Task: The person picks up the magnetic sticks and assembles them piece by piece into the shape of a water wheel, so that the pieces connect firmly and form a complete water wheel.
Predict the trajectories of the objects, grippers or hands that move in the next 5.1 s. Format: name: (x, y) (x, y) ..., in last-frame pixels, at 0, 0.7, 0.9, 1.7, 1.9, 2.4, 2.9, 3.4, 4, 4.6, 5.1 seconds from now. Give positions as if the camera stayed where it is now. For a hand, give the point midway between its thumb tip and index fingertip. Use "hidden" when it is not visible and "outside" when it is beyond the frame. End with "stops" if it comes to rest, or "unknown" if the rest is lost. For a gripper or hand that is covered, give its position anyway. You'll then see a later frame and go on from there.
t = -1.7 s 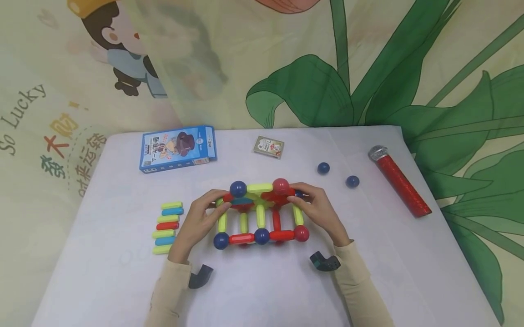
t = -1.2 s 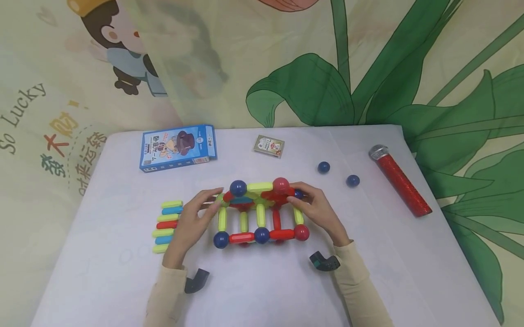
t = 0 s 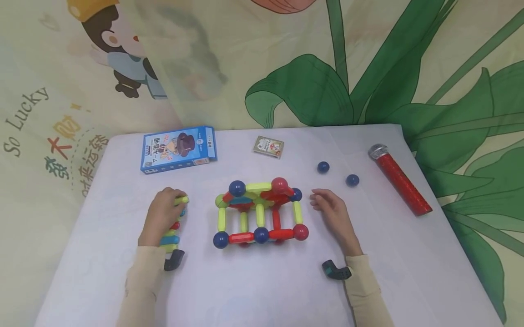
lime green magnetic stick: (180, 201) (249, 226) (251, 228) (253, 230) stops
light blue magnetic stick: (183, 213) (183, 213) (183, 213) (183, 213) (183, 213) (178, 208) (230, 210) (241, 207) stops
dark blue magnetic ball: (352, 180) (352, 180) (352, 180) (352, 180) (352, 180) (352, 180) (352, 180) (352, 180) (318, 196) (270, 218) (242, 231)
left hand: (183, 201) (247, 226) (252, 230) (243, 230) (195, 202) (181, 203) (220, 194) (231, 192) (204, 195) (229, 194) (230, 194)

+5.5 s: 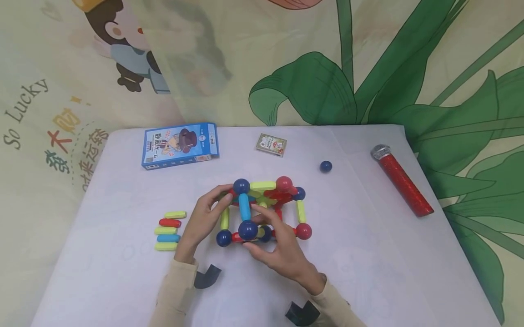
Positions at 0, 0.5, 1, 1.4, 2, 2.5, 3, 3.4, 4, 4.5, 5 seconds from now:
lime green magnetic stick: (175, 214) (175, 215) (175, 215) (186, 214) (184, 211) (229, 189) (276, 196) (291, 210) (287, 205) stops
red magnetic stick: (169, 223) (169, 223) (169, 223) (169, 223) (169, 223) (169, 223) (169, 223) (170, 223) (170, 223) (173, 222) (208, 204)
left hand: (233, 193) (206, 188) (180, 209) (183, 203) (182, 210) (223, 189) (255, 192) (183, 184) (167, 214) (176, 221) (208, 202)
right hand: (247, 226) (264, 222) (333, 190) (330, 192) (328, 194) (311, 186) (285, 190) (297, 192) (294, 188) (313, 191) (313, 198)

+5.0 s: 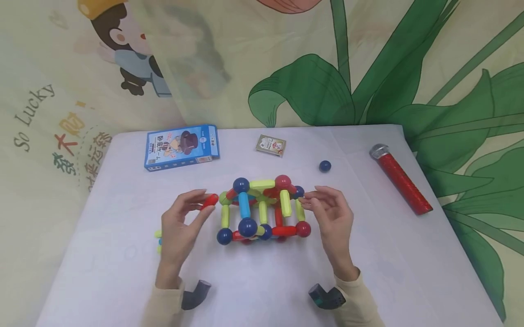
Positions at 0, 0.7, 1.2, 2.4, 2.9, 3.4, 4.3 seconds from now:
red magnetic stick: (209, 202) (297, 221) (281, 227) (278, 230) stops
lime green magnetic stick: (158, 234) (158, 234) (158, 234) (165, 232) (166, 232) (167, 231) (214, 223)
dark blue magnetic ball: (325, 166) (325, 166) (325, 166) (325, 168) (298, 225) (292, 227) (292, 226)
left hand: (208, 201) (230, 201) (173, 201) (173, 228) (171, 229) (170, 228) (213, 222)
right hand: (311, 196) (304, 215) (286, 221) (322, 164) (304, 218) (294, 217) (306, 209)

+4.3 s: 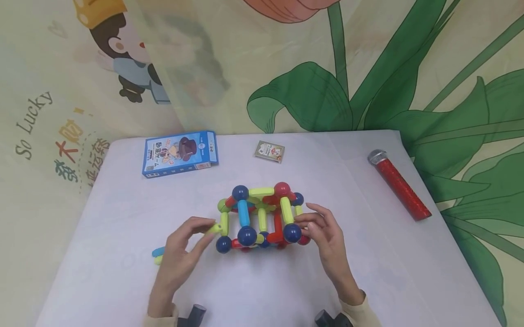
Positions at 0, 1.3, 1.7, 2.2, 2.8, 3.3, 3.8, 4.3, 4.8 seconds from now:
lime green magnetic stick: (213, 232) (229, 241) stops
light blue magnetic stick: (159, 252) (159, 252) (163, 248) (203, 214) (269, 231) (268, 235) (263, 235) stops
lime green magnetic stick: (159, 260) (159, 260) (159, 260) (159, 260) (159, 260) (159, 260) (165, 260) (168, 260) (222, 220)
left hand: (212, 229) (193, 228) (164, 242) (204, 218) (273, 236) (269, 241) (190, 230) (174, 253) (224, 221)
right hand: (306, 216) (308, 214) (310, 212) (309, 212) (301, 220) (294, 226) (314, 215) (324, 210) (304, 211)

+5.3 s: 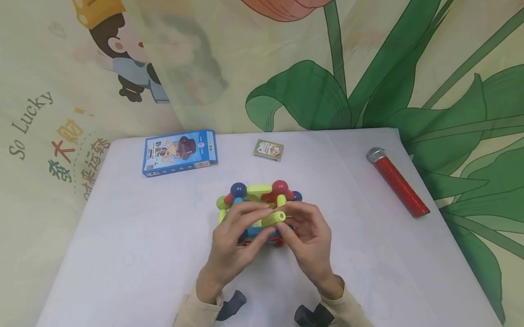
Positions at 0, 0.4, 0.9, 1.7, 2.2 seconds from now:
lime green magnetic stick: (273, 219) (304, 223) (297, 231) stops
left hand: (266, 221) (195, 202) (206, 203) (288, 235) (287, 235)
right hand: (284, 213) (307, 220) (296, 228) (296, 227) (291, 230)

